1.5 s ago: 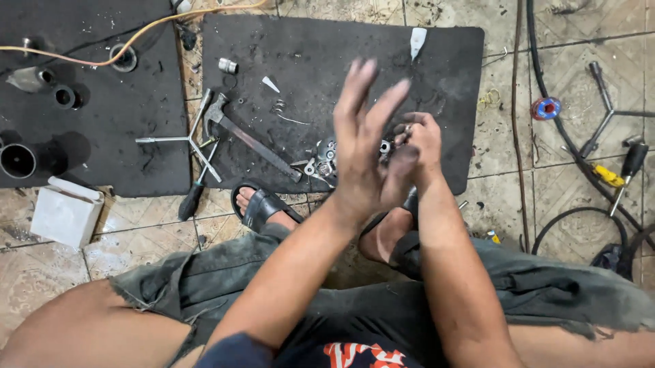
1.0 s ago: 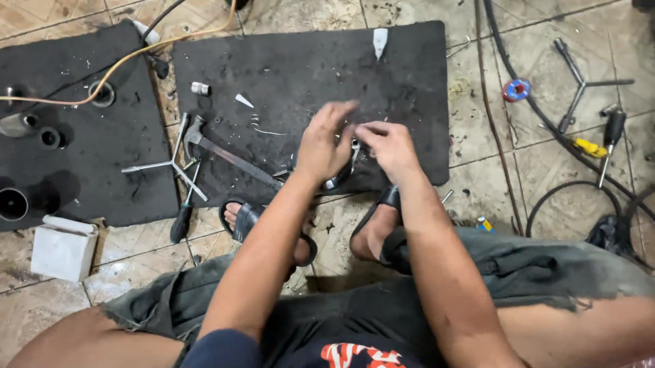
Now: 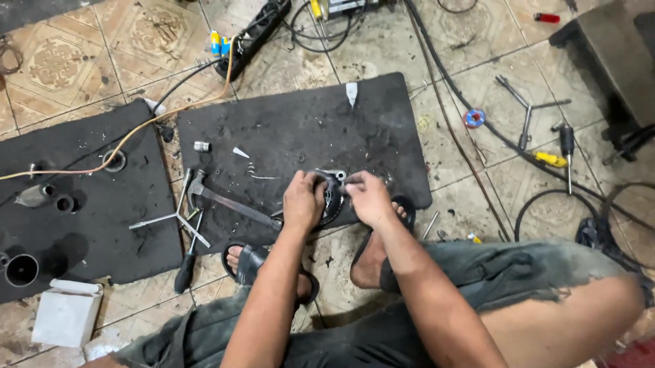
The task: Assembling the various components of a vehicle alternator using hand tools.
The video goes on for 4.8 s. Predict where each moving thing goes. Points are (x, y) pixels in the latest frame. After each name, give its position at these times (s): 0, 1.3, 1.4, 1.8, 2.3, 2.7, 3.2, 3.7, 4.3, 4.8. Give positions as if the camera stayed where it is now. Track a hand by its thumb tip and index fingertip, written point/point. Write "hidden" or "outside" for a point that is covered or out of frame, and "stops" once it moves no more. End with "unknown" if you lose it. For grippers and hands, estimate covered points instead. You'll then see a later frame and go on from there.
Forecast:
silver vehicle alternator: (327, 199) (315, 198) stops
left hand: (326, 186)/(322, 183) (300, 188)/(301, 174) (300, 186)/(301, 174) (297, 184)/(297, 175) (299, 186)/(300, 179) (298, 186)/(300, 179) (297, 186)/(299, 179) (329, 201)/(331, 195) (304, 202)/(302, 190) (304, 201)/(300, 197)
right hand: (348, 189)/(348, 181) (325, 209)/(323, 201) (324, 211)/(321, 204) (324, 208)/(325, 201) (322, 203)/(325, 197) (323, 213)/(323, 206) (315, 213)/(328, 206) (347, 159)/(331, 176) (330, 196)/(331, 183) (332, 196)/(330, 189)

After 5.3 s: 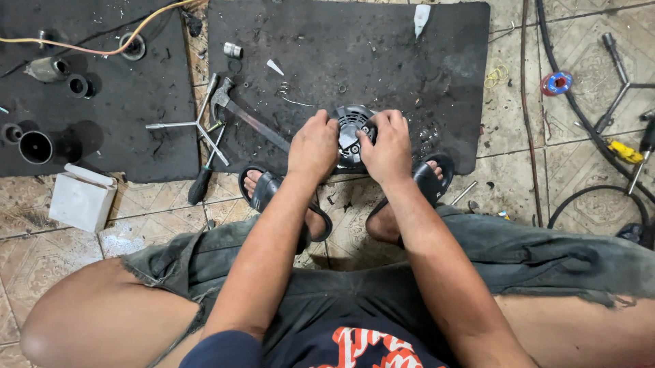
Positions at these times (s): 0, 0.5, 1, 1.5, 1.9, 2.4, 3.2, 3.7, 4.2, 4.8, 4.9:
silver vehicle alternator: (350, 137) (350, 138) (353, 137) (353, 139) (355, 138) (355, 138) (361, 138) (371, 139) (370, 149) stops
silver Y-shaped socket wrench: (198, 124) (203, 122) (200, 92) (329, 60) (349, 105) (339, 113) (345, 131) (341, 151) (341, 134) (339, 146) (346, 142)
left hand: (331, 136)/(331, 134) (222, 131)/(206, 132) (212, 107)/(215, 108) (342, 58)/(358, 50) (357, 97)/(366, 87) (349, 104)/(359, 92) (363, 126)/(327, 110) (363, 171)/(359, 121) (330, 144)/(333, 118) (341, 148)/(337, 128) (355, 163)/(345, 130)
right hand: (358, 136)/(369, 127) (341, 148)/(344, 131) (335, 171)/(341, 136) (342, 168)/(345, 132) (337, 164)/(348, 129) (337, 164)/(349, 128) (348, 138)/(345, 124) (338, 151)/(331, 137) (340, 148)/(341, 134) (342, 143)/(341, 134) (344, 143)/(344, 135)

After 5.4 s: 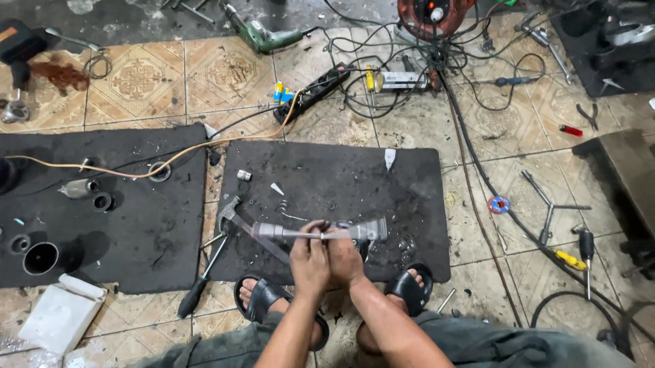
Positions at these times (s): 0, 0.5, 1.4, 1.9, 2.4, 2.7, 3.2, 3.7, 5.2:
silver vehicle alternator: (348, 247) (346, 244) (342, 250) (337, 253) (337, 250) (329, 253) (329, 235) (333, 239) (317, 229)
silver Y-shaped socket wrench: (321, 236) (330, 230) (314, 224) (311, 216) (323, 229) (315, 241) (321, 206) (333, 214) (356, 218)
left hand: (317, 232)/(328, 224) (317, 228)/(335, 228) (334, 228)/(312, 236) (314, 234)/(306, 224) (331, 233)/(317, 231) (317, 254)/(315, 242) (324, 222)/(318, 210) (334, 227)/(328, 223) (360, 236)/(357, 222)
right hand: (321, 243)/(322, 237) (321, 241)/(322, 237) (326, 235)/(327, 224) (313, 255)/(332, 216) (323, 266)/(321, 229) (328, 279)/(327, 248) (324, 250)/(338, 221) (331, 248)/(343, 229) (347, 231)/(347, 223)

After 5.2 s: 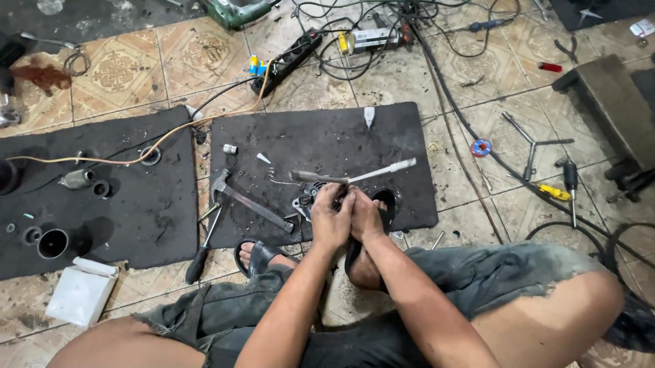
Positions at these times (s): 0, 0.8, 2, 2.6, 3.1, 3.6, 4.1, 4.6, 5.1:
silver vehicle alternator: (317, 202) (321, 213) (322, 211) (335, 219) (346, 225) (343, 231) (330, 224) (323, 232) (318, 219)
silver Y-shaped socket wrench: (348, 181) (336, 184) (332, 189) (340, 198) (336, 193) (336, 214) (332, 215) (326, 219) (304, 205)
left hand: (354, 198)/(350, 185) (342, 193)/(343, 184) (349, 200)/(341, 176) (342, 192)/(341, 180) (348, 194)/(336, 183) (337, 235)/(333, 200) (335, 237)/(336, 197) (335, 226)/(340, 206) (305, 214)/(311, 195)
right hand: (346, 200)/(346, 193) (336, 210)/(336, 195) (336, 206)/(339, 198) (325, 238)/(333, 195) (330, 249)/(346, 195) (331, 254)/(335, 203) (324, 257)/(309, 205) (329, 262)/(307, 213) (312, 229)/(315, 215)

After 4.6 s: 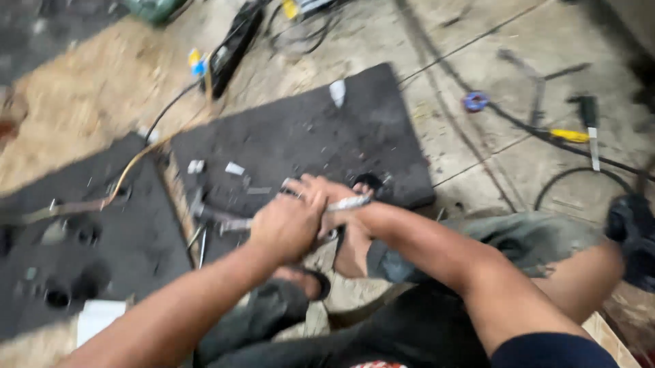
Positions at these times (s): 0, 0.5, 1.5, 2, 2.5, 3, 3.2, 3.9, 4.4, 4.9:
silver vehicle alternator: (311, 214) (300, 205) (312, 216) (309, 213) (312, 208) (312, 219) (317, 211) (325, 207) stops
silver Y-shaped socket wrench: (299, 215) (272, 205) (280, 221) (272, 212) (275, 208) (278, 220) (298, 211) (296, 207) (294, 215) (292, 215)
left hand: (310, 221)/(312, 196) (276, 215)/(278, 192) (291, 220)/(292, 194) (275, 216)/(276, 189) (279, 214)/(278, 187) (291, 224)/(304, 201) (304, 229)/(303, 206) (306, 225)/(291, 207) (279, 202)/(293, 213) (297, 222)/(295, 204)
right hand: (324, 242)/(290, 198) (296, 218)/(296, 202) (316, 223)/(307, 209) (304, 223)/(304, 203) (305, 225)/(307, 207) (309, 226)/(306, 210) (315, 218)/(299, 204) (310, 205)/(303, 198) (308, 219)/(307, 209) (309, 215)/(300, 202)

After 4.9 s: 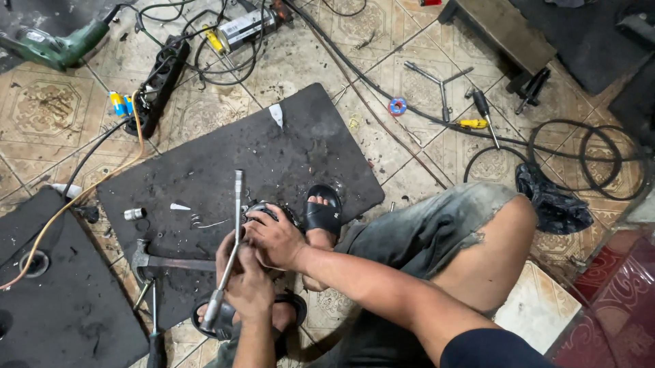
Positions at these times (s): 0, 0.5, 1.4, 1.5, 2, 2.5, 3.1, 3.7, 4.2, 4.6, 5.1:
silver vehicle alternator: (267, 233) (266, 236) (266, 236) (265, 236) (260, 233) (254, 242) (259, 237) (257, 239) (258, 235) (259, 232) (266, 227)
silver Y-shaped socket wrench: (237, 243) (228, 236) (236, 240) (231, 241) (224, 243) (226, 257) (223, 250) (216, 241) (216, 239) (212, 239) (219, 237)
left hand: (245, 249)/(239, 231) (245, 250)/(223, 233) (234, 252)/(232, 232) (226, 252)/(229, 231) (216, 249)/(218, 224) (224, 252)/(238, 232) (198, 226)/(205, 228) (196, 215)/(205, 213) (208, 213)/(216, 210) (204, 215)/(202, 209) (215, 218)/(196, 205)
right hand: (253, 242)/(242, 230) (250, 240)/(244, 230) (251, 239)/(244, 231) (249, 245)/(242, 230) (245, 261)/(239, 228) (266, 264)/(236, 235) (245, 256)/(238, 218) (253, 266)/(238, 219) (250, 267)/(239, 215) (249, 265)/(241, 211) (242, 268)/(244, 207)

